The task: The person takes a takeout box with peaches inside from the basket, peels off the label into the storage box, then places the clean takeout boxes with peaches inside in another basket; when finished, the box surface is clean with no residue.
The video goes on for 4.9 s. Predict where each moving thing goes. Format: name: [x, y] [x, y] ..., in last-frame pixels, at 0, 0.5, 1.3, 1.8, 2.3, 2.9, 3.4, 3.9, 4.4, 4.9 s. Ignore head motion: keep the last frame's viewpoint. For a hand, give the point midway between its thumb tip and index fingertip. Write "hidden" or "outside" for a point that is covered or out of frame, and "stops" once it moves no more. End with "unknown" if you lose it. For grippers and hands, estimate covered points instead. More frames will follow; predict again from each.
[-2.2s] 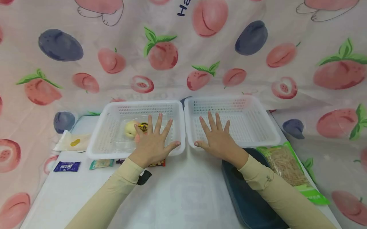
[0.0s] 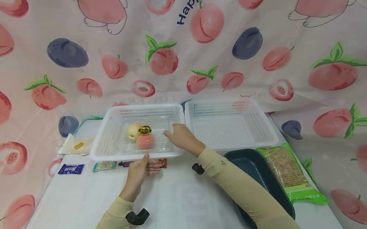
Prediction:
clear plastic takeout box with two peaches: [147, 134] [147, 134] [144, 134] [143, 134] [146, 130] [152, 123] [161, 128] [172, 136] [177, 149] [184, 165]
black and yellow label sticker: [144, 130] [144, 130] [142, 130] [140, 131] [143, 125] [154, 118] [165, 123] [177, 130] [180, 141] [186, 158]
right hand: [167, 132] [164, 137] [162, 133] [163, 132] [167, 127] [179, 122] [192, 126] [205, 133] [209, 143] [215, 156]

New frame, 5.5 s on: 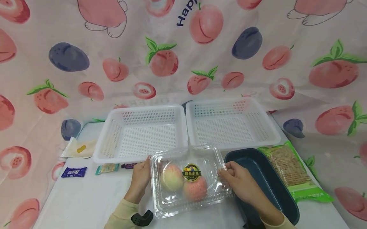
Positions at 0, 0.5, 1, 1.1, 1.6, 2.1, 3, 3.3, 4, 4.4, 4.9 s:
clear plastic takeout box with two peaches: [190, 179] [192, 183] [197, 188] stops
black and yellow label sticker: [192, 172] [193, 176] [197, 182] stops
left hand: [155, 163] [156, 160] [157, 159] [157, 159] [157, 158] [158, 163] [167, 174] stops
right hand: [219, 169] [220, 174] [224, 179] [223, 178] [223, 173] [228, 161] [197, 157] [191, 167] [193, 169] [194, 174] [195, 176]

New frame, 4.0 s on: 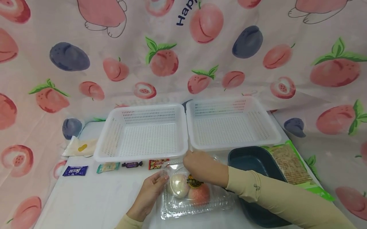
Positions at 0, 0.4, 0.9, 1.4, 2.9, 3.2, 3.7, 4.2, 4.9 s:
black and yellow label sticker: [194, 181] [194, 181] [194, 181] [194, 181] [246, 164] [244, 172] stops
right hand: [193, 168] [194, 173] [195, 175] [197, 173] [247, 160] [246, 167] [245, 170] [243, 167] [240, 168]

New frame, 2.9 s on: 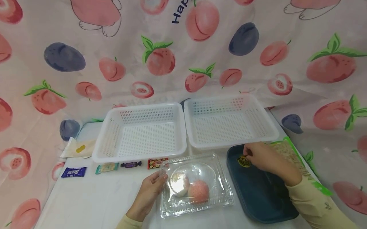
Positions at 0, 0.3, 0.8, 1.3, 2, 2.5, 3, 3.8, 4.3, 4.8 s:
black and yellow label sticker: [244, 162] [243, 170] [241, 171] [239, 172] [242, 171] stops
right hand: [246, 157] [245, 164] [244, 167] [241, 165] [238, 165] [228, 136] [264, 103] [271, 116] stops

